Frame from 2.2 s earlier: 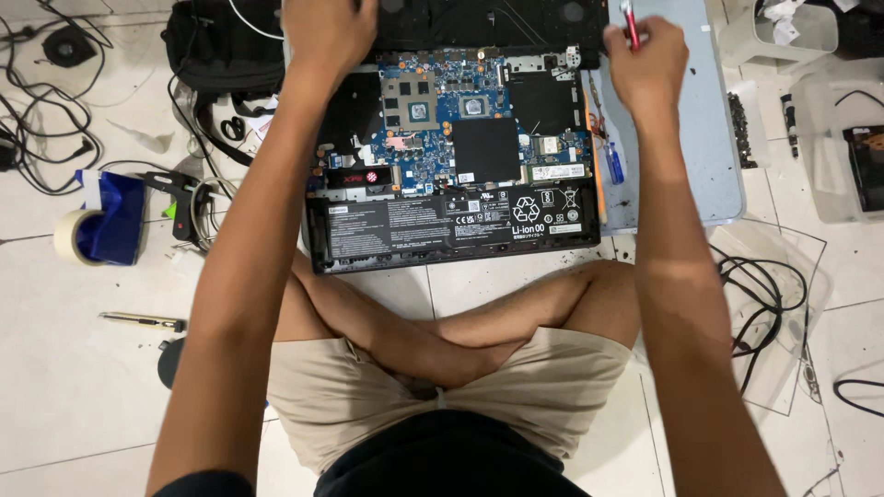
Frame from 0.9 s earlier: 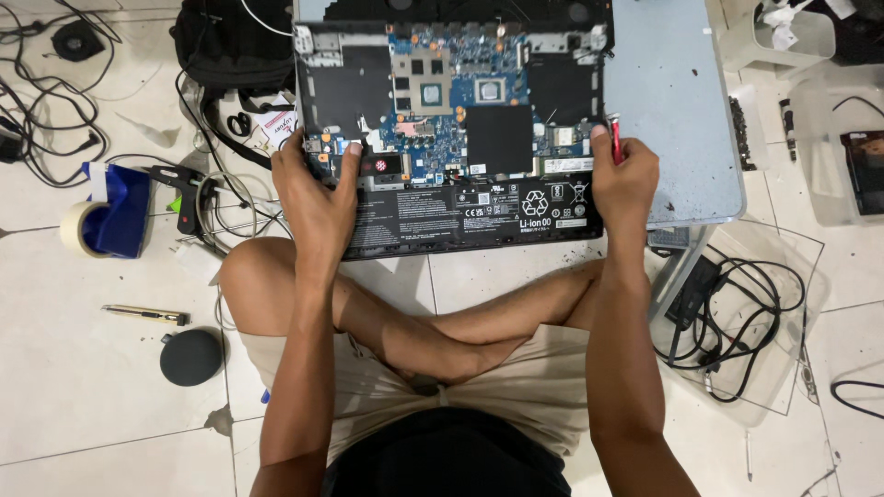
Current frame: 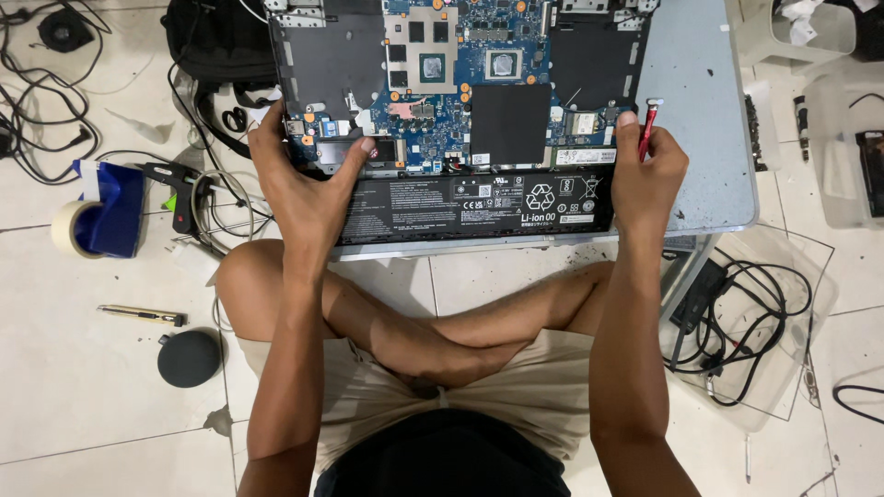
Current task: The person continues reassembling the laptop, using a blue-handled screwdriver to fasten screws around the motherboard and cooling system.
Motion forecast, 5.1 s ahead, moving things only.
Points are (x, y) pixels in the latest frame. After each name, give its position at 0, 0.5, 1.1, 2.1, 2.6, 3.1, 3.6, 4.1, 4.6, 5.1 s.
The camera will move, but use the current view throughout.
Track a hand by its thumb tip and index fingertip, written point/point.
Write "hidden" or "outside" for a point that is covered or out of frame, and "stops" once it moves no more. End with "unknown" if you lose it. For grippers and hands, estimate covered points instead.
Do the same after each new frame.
red precision screwdriver: (646, 133) (651, 132) (647, 137) (639, 169) (531, 175) (530, 175) (530, 175) (530, 174) (545, 173) (688, 154)
right hand: (631, 121)/(622, 147) (631, 122)/(623, 139) (629, 124)/(621, 143) (664, 159)/(618, 157) (549, 173)/(535, 169) (546, 173)/(532, 170) (548, 173)/(533, 172) (547, 172)/(532, 170) (566, 168)/(548, 165) (716, 152)/(693, 152)

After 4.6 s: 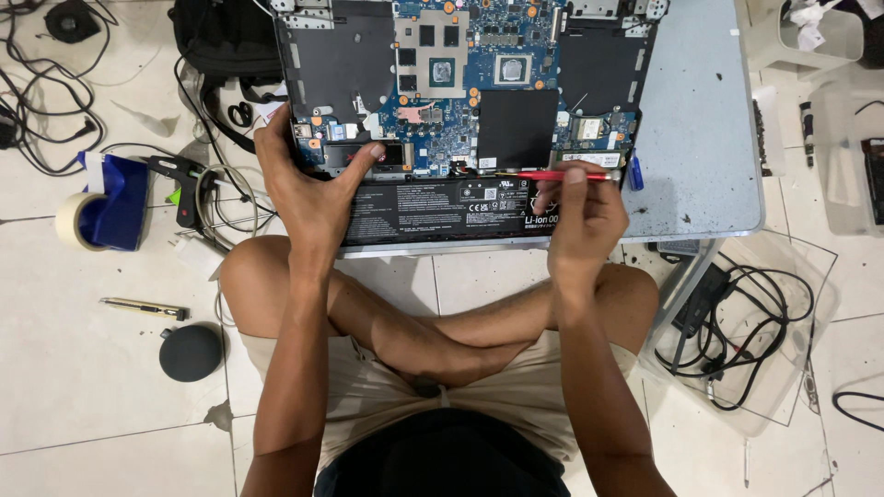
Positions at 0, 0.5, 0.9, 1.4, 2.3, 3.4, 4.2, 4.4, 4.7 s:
opened laptop with exposed motherboard: (467, 126) (470, 127) (468, 125) (466, 128) (463, 131) (459, 130) (465, 156) (463, 164) (462, 164)
red precision screwdriver: (555, 175) (699, 159) (723, 127) (688, 144) (672, 130) hidden hidden hidden hidden
left hand: (384, 149)/(287, 104) (382, 147)/(290, 105) (376, 140)/(290, 106) (384, 144)/(295, 107) (377, 144)/(297, 111) (371, 144)/(292, 112) (379, 158)/(297, 134) (380, 162)/(303, 140) (383, 163)/(304, 140)
right hand: (577, 171)/(559, 167) (727, 157)/(704, 157) (731, 121)/(719, 131) (682, 145)/(693, 132) (654, 124)/(664, 114) (629, 110)/(626, 118) (638, 130)/(634, 126) (633, 138)/(628, 136) (630, 142)/(628, 139)

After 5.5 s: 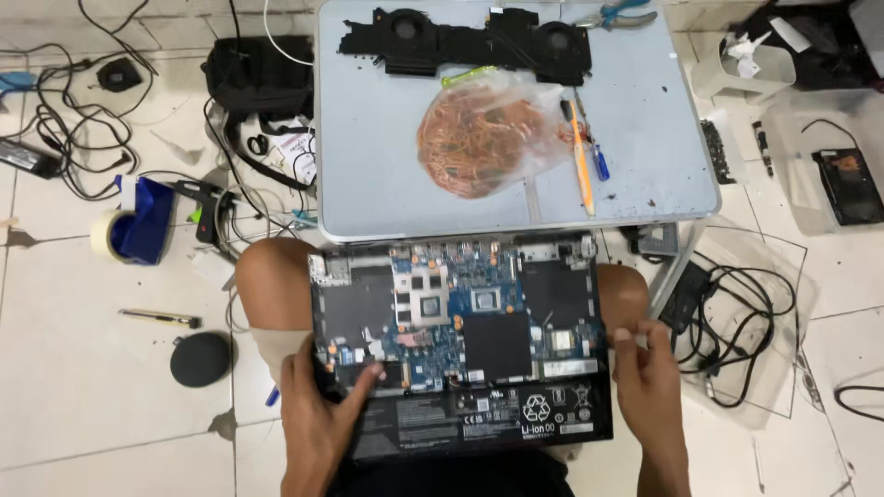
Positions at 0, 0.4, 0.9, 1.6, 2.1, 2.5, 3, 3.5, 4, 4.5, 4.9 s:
opened laptop with exposed motherboard: (463, 345) (462, 381) (468, 366) (465, 355) stops
clear plastic bag of rubber bands: (486, 135) (486, 135) (486, 135) (486, 135) (498, 134) (500, 129) (501, 124) (500, 123) (500, 122) (500, 124) (500, 132)
long black heatsink assembly: (474, 46) (474, 46) (474, 46) (474, 46) (474, 46) (474, 46) (476, 37) (475, 39) (463, 25) (449, 7) (444, 64)
left hand: (374, 367)/(310, 329) (386, 390)/(332, 357) (402, 378)/(348, 345) (381, 310)/(346, 279) (479, 128)/(447, 96) (444, 69)/(439, 18) (455, 64)/(455, 10) (452, 65)/(452, 19) (442, 49)/outside (417, 45)/outside (414, 103)/(399, 39)
right hand: (623, 331)/(621, 336) (604, 366)/(602, 369) (600, 354)/(597, 353) (574, 344)/(581, 351) (534, 151)/(536, 146) (517, 138)/(520, 140) (507, 147)/(514, 147) (506, 147)/(512, 145) (506, 146)/(511, 145) (509, 145)/(516, 145) (473, 184)/(471, 178)

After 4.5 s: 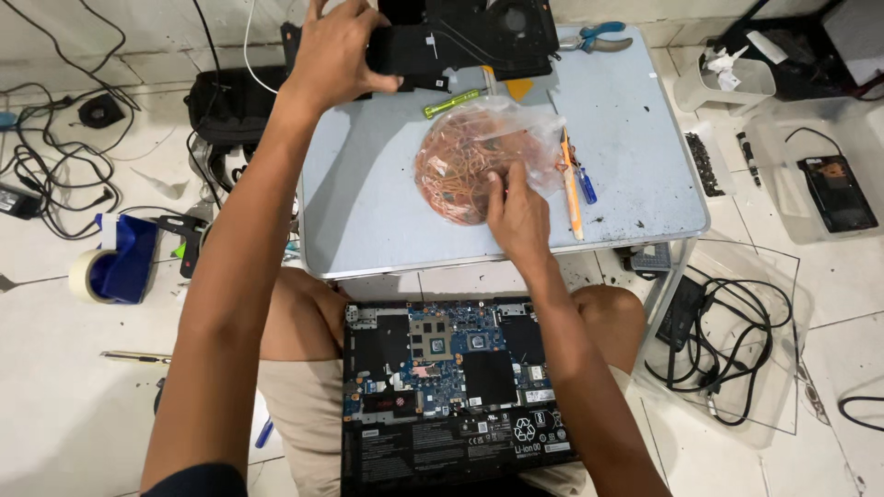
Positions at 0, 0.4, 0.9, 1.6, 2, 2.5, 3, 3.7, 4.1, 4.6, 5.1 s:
clear plastic bag of rubber bands: (482, 159) (481, 168) (514, 169) (513, 117) stops
long black heatsink assembly: (425, 47) (422, 103) (413, 137) (398, 197) (420, 232) (442, 217) (458, 205) (450, 207) (443, 209) stops
left hand: (396, 84)/(381, 27) (395, 142)/(376, 81) (392, 185)/(364, 116) (373, 249)/(351, 182) (393, 272)/(385, 210) (423, 260)/(412, 200) (430, 243)/(424, 192) (377, 243)/(371, 216) (400, 252)/(400, 239) (424, 283)/(423, 270) (430, 278)/(427, 274)
right hand: (492, 179)/(499, 179) (457, 220)/(455, 213) (479, 202)/(484, 203) (536, 224)/(534, 218) (558, 226)/(557, 223) (569, 222)/(568, 219) (523, 226)/(522, 223) (456, 233)/(457, 228) (450, 244)/(444, 240) (441, 274)/(432, 277) (434, 270)/(432, 285)

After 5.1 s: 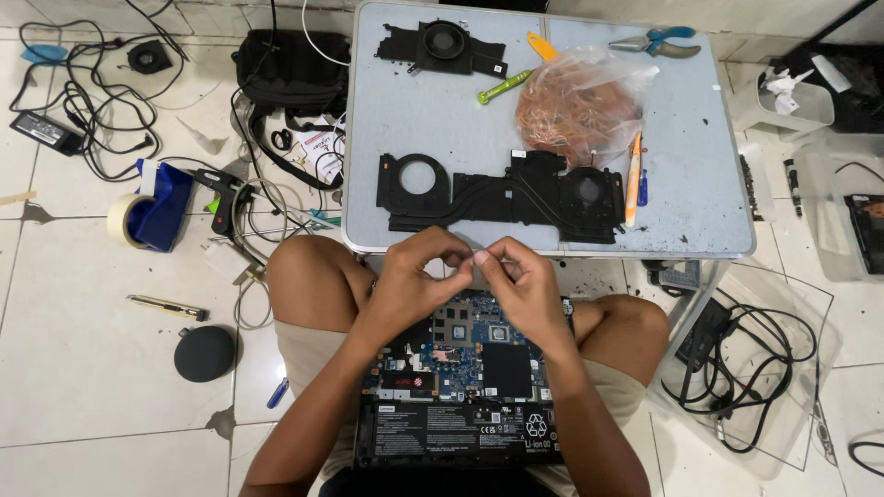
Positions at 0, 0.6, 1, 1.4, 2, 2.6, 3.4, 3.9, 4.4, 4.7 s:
red precision screwdriver: hidden hidden (479, 216) (492, 233) (502, 239) (499, 243) (491, 241) (507, 182) (504, 168) (496, 174)
left hand: (479, 262)/(477, 257) (455, 206)/(459, 203) (449, 197)/(455, 192) (452, 201)/(457, 194) (461, 215)/(462, 207) (457, 224)/(459, 216) (446, 216)/(453, 209) (413, 238)/(404, 148) stops
right hand: (479, 255)/(475, 270) (490, 224)/(469, 219) (487, 230)/(474, 208) (487, 234)/(483, 222) (490, 238)/(485, 227) (497, 250)/(494, 238) (486, 245)/(484, 231) (508, 189)/(504, 175) (502, 176)/(503, 159) (482, 184)/(487, 169)

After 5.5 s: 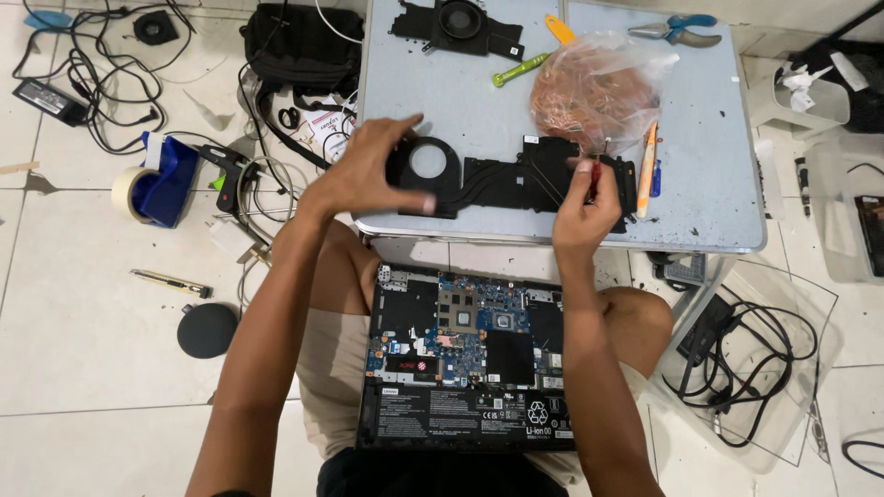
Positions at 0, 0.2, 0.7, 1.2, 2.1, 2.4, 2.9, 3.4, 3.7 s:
red precision screwdriver: (594, 175) (584, 175) (560, 188) (532, 172) (504, 179) (513, 186) (526, 176) (518, 168) (515, 170)
black laptop cooling fan: (460, 23) (460, 23) (468, 29) (448, 61) (403, 111) (407, 119) (417, 140) (428, 159) (429, 163)
left hand: (435, 212)/(420, 120) (444, 81)/(441, 21) (459, 62)/outside (447, 97)/(451, 19) (411, 144)/(402, 61) (416, 154)/(406, 72) (428, 177)/(412, 87) (384, 180)/(395, 98) (381, 163)/(410, 101)
right hand: (589, 165)/(573, 163) (577, 171)/(566, 167) (538, 175)/(544, 162) (499, 199)/(520, 143) (488, 225)/(493, 171) (495, 232)/(492, 178) (504, 221)/(502, 170) (495, 212)/(500, 159) (496, 218)/(499, 160)

